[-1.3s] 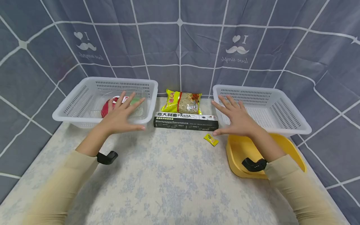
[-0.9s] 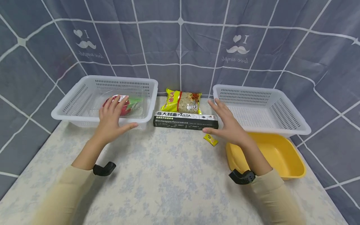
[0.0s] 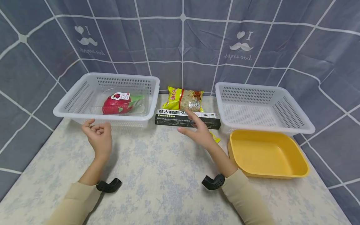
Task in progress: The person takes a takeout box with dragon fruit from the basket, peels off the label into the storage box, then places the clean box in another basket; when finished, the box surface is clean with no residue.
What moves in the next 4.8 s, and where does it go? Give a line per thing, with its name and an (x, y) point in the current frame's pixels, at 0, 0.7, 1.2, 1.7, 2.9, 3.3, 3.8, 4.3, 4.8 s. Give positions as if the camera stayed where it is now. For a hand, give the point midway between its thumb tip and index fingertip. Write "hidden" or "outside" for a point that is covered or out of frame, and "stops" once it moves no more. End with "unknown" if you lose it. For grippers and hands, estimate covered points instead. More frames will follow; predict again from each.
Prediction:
clear takeout box with dragon fruit: (119, 102) (119, 102) (119, 102) (119, 102) (119, 102) (115, 102) (112, 102) (109, 100) (109, 100)
white dragon fruit label: (121, 96) (121, 96) (121, 96) (121, 96) (121, 96) (117, 97) (113, 97) (109, 95) (108, 95)
left hand: (98, 120) (110, 116) stops
right hand: (180, 118) (167, 112) (157, 101) (148, 87) (135, 90) (133, 97) (132, 99) (130, 93) (130, 91)

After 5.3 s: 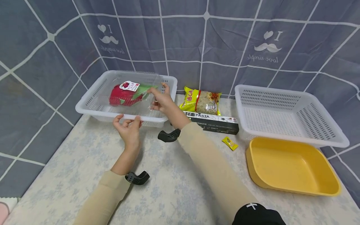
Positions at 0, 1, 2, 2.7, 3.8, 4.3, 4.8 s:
clear takeout box with dragon fruit: (129, 93) (136, 90) (164, 104) (183, 124) (203, 153) (203, 157) (202, 157)
white dragon fruit label: (130, 86) (139, 82) (169, 97) (187, 119) (205, 148) (205, 152) (204, 153)
right hand: (152, 86) (167, 84) (200, 100) (221, 122) (234, 149) (233, 154) (230, 155)

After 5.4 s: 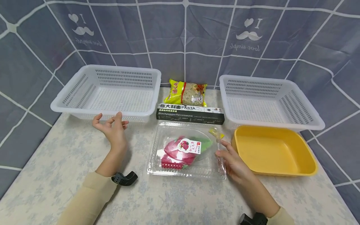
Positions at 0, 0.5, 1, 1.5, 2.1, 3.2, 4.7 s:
left hand: (108, 113) (139, 127) (150, 133) (156, 138) (158, 140) stops
right hand: (216, 146) (216, 148) (216, 146) (219, 141) (208, 141) (198, 143) (197, 142)

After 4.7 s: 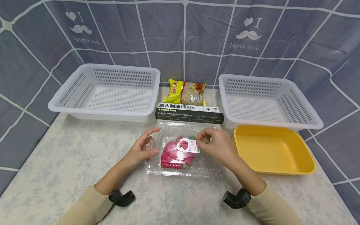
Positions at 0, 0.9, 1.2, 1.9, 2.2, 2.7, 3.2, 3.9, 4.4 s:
white dragon fruit label: (188, 146) (189, 145) (190, 144) (202, 141) (211, 139) (222, 139) (234, 138) (253, 139) (257, 143)
right hand: (197, 141) (197, 140) (200, 138) (212, 134) (221, 134) (233, 135) (246, 135) (265, 136) (266, 140)

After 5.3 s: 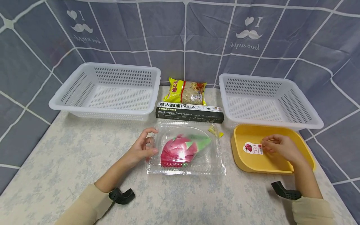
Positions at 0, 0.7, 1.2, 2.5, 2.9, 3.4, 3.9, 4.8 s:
clear takeout box with dragon fruit: (187, 148) (186, 149) (185, 149) (191, 132) (198, 120) (211, 111) (224, 105) (241, 96)
left hand: (156, 141) (154, 146) (153, 148) (155, 132) (163, 117) (175, 106) (188, 98) (207, 87)
right hand: (261, 142) (267, 136) (279, 130) (296, 122) (293, 121) stops

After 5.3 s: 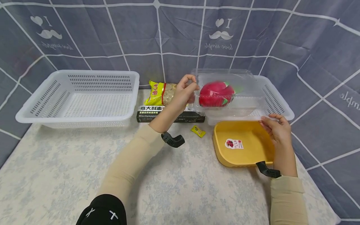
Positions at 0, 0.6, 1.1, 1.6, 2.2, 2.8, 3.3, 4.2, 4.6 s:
clear takeout box with dragon fruit: (227, 92) (237, 89) (241, 95) (238, 99) (238, 100) (239, 100) stops
left hand: (195, 84) (206, 83) (216, 87) (219, 88) (222, 89) (225, 91) (226, 87) (220, 82) (220, 80)

